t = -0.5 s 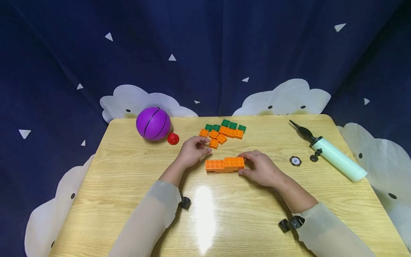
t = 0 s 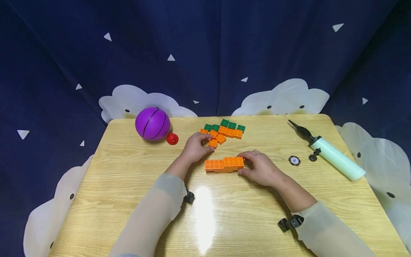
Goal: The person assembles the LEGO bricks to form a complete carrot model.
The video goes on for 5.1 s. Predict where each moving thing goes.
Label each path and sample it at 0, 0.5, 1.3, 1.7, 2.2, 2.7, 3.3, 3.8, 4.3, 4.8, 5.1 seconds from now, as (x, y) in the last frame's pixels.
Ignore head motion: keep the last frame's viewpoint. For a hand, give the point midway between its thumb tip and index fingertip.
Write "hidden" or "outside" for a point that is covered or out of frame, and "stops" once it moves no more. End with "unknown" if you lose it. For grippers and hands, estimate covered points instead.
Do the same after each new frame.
small orange LEGO brick: (213, 143) (212, 145) (208, 149) (205, 151) (204, 151) (207, 154) (214, 159) (218, 162) stops
left hand: (215, 142) (214, 145) (209, 150) (207, 151) (206, 152) (209, 155) (216, 160) (220, 162) stops

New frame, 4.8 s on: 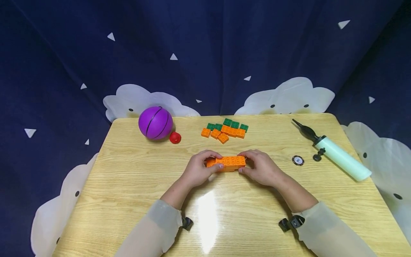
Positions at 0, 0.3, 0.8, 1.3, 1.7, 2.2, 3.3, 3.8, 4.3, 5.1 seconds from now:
small orange LEGO brick: (205, 133) (205, 133) (205, 133) (205, 133) (205, 133) (205, 133) (205, 133) (206, 135) (206, 139) (206, 144)
left hand: (224, 162) (224, 162) (224, 162) (223, 160) (217, 152) (210, 142) (209, 134) (209, 134) (208, 138) (208, 144)

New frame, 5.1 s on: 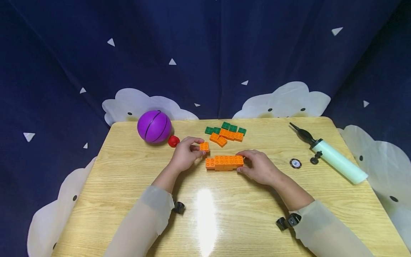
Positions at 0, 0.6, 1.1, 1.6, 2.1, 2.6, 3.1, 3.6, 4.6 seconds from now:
small orange LEGO brick: (204, 147) (206, 153) (210, 159) (210, 161) (210, 161) (211, 161) (210, 161) (210, 160) hidden
left hand: (206, 147) (208, 155) (211, 159) (213, 161) (213, 161) (213, 162) (213, 162) (212, 162) (209, 145)

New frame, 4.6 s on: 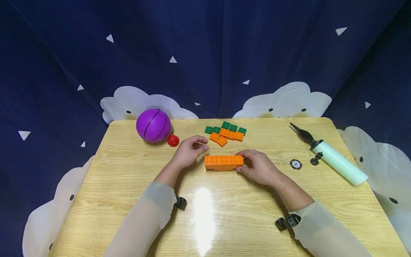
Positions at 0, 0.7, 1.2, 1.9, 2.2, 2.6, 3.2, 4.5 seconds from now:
small orange LEGO brick: (215, 137) (215, 137) (215, 137) (214, 137) (214, 139) (212, 142) (209, 145) (211, 152)
left hand: (209, 145) (212, 140) (214, 137) (216, 137) (215, 139) (213, 141) (209, 144) (213, 151)

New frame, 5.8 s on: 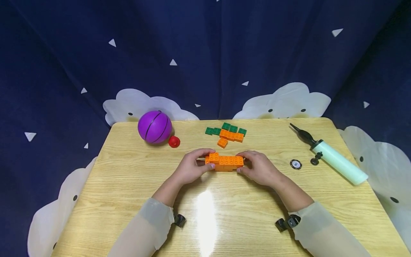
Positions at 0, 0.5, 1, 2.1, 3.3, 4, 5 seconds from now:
small orange LEGO brick: (239, 137) (239, 137) (239, 137) (239, 137) (239, 137) (239, 139) (235, 148)
right hand: (238, 162) (238, 163) (238, 163) (239, 162) (241, 138) (242, 139) (236, 148)

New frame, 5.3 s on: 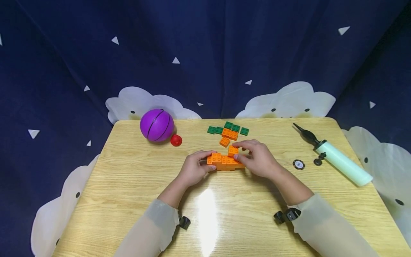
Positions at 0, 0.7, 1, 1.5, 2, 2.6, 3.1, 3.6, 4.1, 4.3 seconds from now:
small orange LEGO brick: (233, 151) (227, 158) (226, 158) (226, 158) (226, 158) hidden hidden hidden hidden hidden
small orange LEGO brick: (225, 142) (225, 142) (225, 142) (225, 142) (225, 142) (225, 142) (225, 142) (224, 142) (232, 146) (233, 147)
right hand: (235, 151) (229, 157) (228, 158) (228, 159) (229, 157) (229, 144) (229, 139) (227, 143) (232, 149) (234, 149)

